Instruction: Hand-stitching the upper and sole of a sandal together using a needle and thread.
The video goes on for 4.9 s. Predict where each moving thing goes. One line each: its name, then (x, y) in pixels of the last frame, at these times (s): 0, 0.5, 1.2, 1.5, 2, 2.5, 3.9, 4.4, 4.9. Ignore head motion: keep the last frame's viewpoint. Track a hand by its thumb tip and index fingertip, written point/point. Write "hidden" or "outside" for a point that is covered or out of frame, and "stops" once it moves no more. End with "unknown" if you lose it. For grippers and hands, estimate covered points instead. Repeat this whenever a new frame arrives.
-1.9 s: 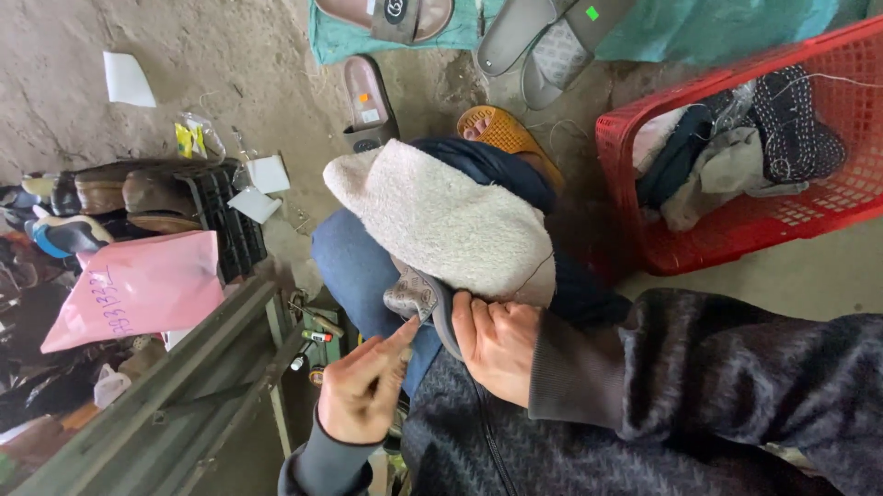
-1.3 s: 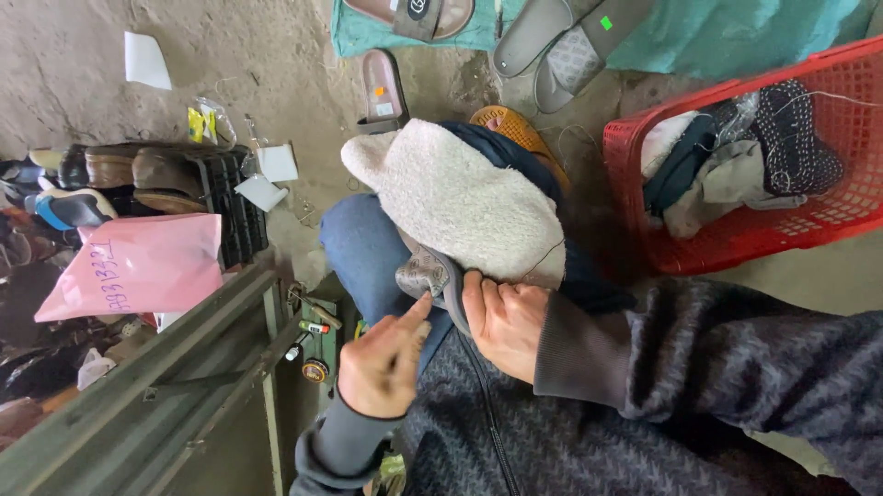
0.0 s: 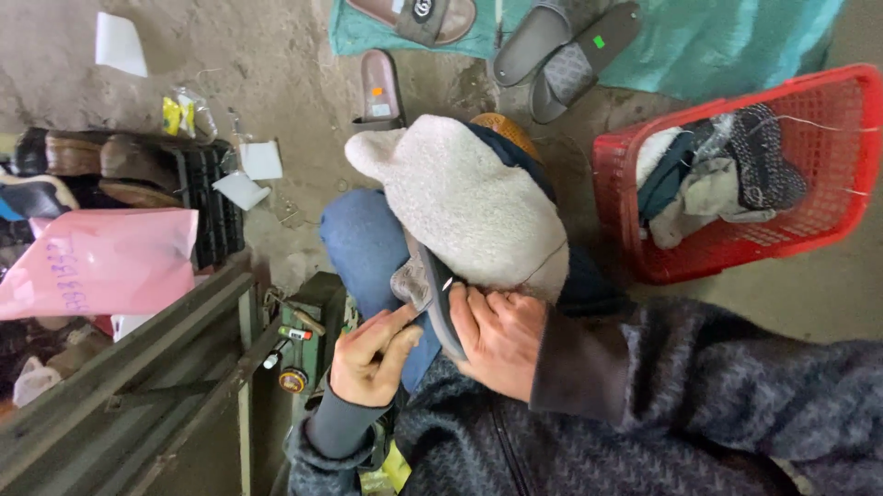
gray patterned slide sandal: (429, 287) (436, 298) (425, 308) (423, 294) (421, 278) (418, 286) (374, 355) (392, 343) (395, 335)
stitching awl: (408, 317) (399, 334) (419, 336) (401, 323) (401, 324) (409, 321) (379, 382) (385, 392) (390, 389)
dark sewing thread: (548, 259) (514, 236) (468, 298) (438, 258) hidden hidden hidden (488, 277) (488, 277)
left hand: (413, 332)/(414, 310) (410, 339)/(408, 333) (421, 335)/(410, 350) (412, 322)/(404, 333) (407, 323)/(396, 339) (420, 314)/(408, 334) (394, 376)/(385, 406) (396, 375)/(391, 374) (408, 375)/(411, 377)
right hand: (447, 354)/(456, 285) (585, 150)/(572, 132) (492, 307)/(490, 325) (465, 269)/(447, 266) (447, 274)/(424, 262) (456, 277)/(415, 252) (429, 397)/(409, 370) (450, 386)/(389, 328) (454, 387)/(397, 326)

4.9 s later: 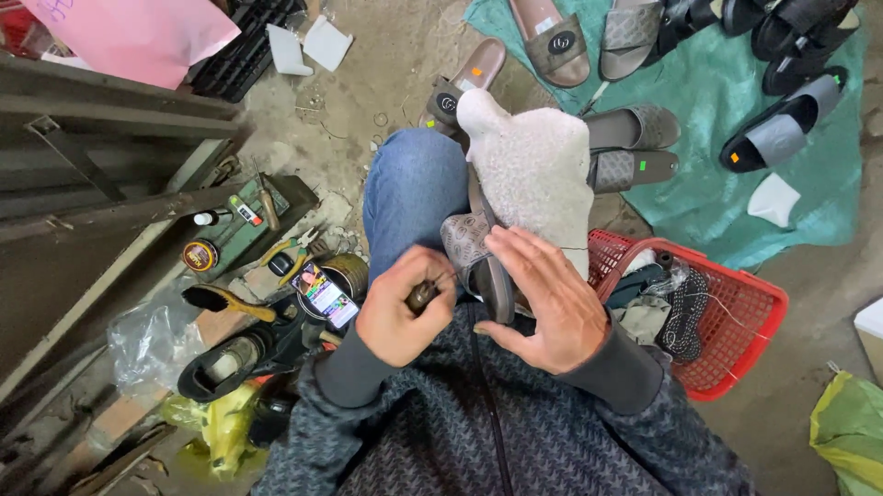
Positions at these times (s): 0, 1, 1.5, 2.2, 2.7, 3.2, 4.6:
gray patterned slide sandal: (479, 245) (476, 248) (483, 249) (487, 250) (471, 250) (497, 241) (493, 245)
stitching awl: (426, 291) (375, 296) (453, 298) (439, 304) (431, 297) (460, 287) (455, 269)
dark sewing thread: (574, 249) (570, 252) (527, 269) (559, 261) hidden hidden hidden
left hand: (452, 288)/(453, 292) (406, 273)/(402, 271) (457, 287)/(456, 292) (468, 298)/(461, 305) (439, 300)/(443, 277) (460, 317)/(465, 277) (448, 292)/(446, 265)
right hand: (476, 324)/(484, 239) (514, 306)/(510, 250) (540, 269)/(517, 261) (667, 274)/(649, 272) (483, 325)/(485, 243) (483, 308)/(527, 214) (481, 313)/(516, 224)

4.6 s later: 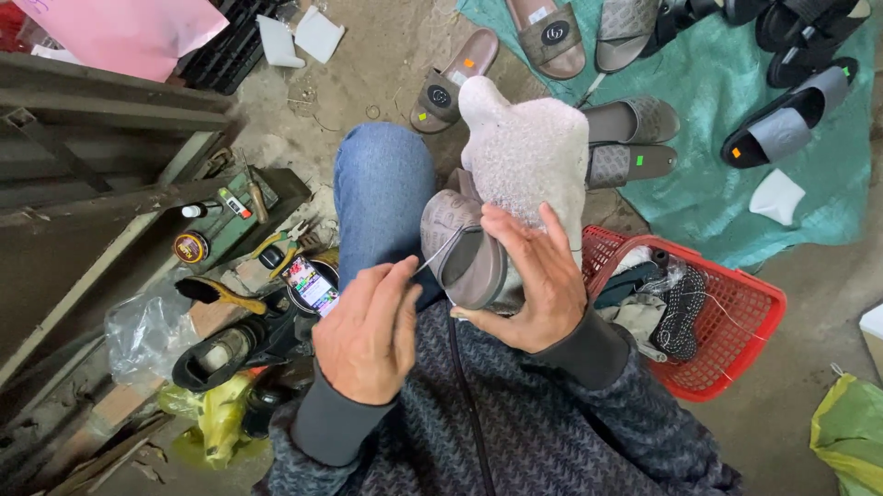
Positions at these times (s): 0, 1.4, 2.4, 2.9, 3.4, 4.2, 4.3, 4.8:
gray patterned slide sandal: (462, 242) (445, 245) (447, 244) (451, 214) (451, 214) (451, 214) (451, 214) (500, 219)
stitching awl: (421, 267) (396, 276) (446, 269) (411, 257) (426, 253) (469, 257) (473, 257) (483, 257)
left hand: (413, 290)/(412, 263) (398, 289)/(397, 286) (438, 264)/(439, 258) (430, 264)/(440, 277) (445, 263)/(455, 270) (476, 274)/(491, 277) (481, 273)/(494, 278) (503, 269)/(507, 278)
right hand: (451, 312)/(486, 222) (457, 314)/(465, 228) (456, 315)/(460, 230) (539, 267)/(510, 254) (550, 269)/(529, 265) (629, 283)/(602, 246) (555, 298)/(551, 232) (532, 302)/(584, 307)

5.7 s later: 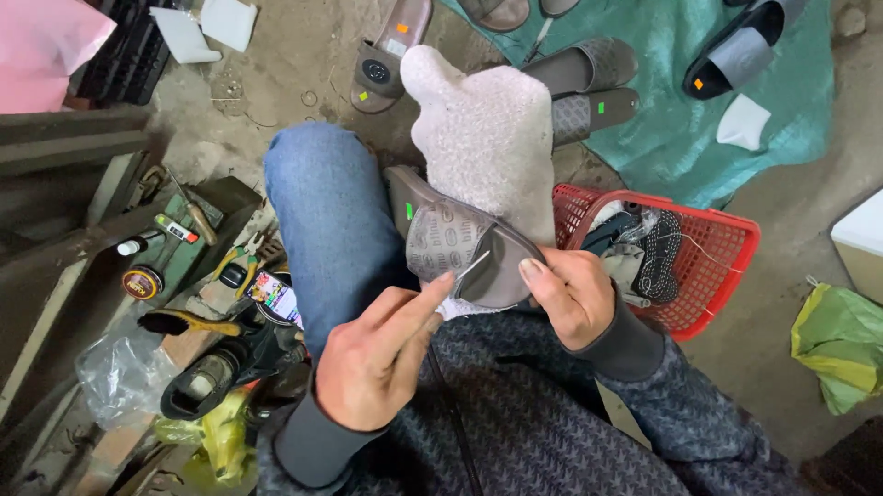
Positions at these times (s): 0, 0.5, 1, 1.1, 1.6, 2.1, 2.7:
gray patterned slide sandal: (459, 245) (473, 230) (485, 226) (483, 228) (462, 232) (464, 229) (418, 256)
stitching awl: (454, 281) (467, 269) (470, 267) (466, 265) (469, 250) (461, 251) (374, 276)
left hand: (428, 323)/(444, 276) (427, 318)/(460, 264) (430, 316)/(465, 268) (427, 318)/(461, 268) (435, 285)/(470, 251) (435, 280)/(463, 250) (361, 297)/(375, 278)
right hand: (527, 264)/(541, 301) (529, 260)/(544, 289) (504, 271)/(518, 268) (494, 276)/(508, 271) (467, 299)/(495, 248) (485, 272)/(493, 247) (595, 193)/(605, 207)

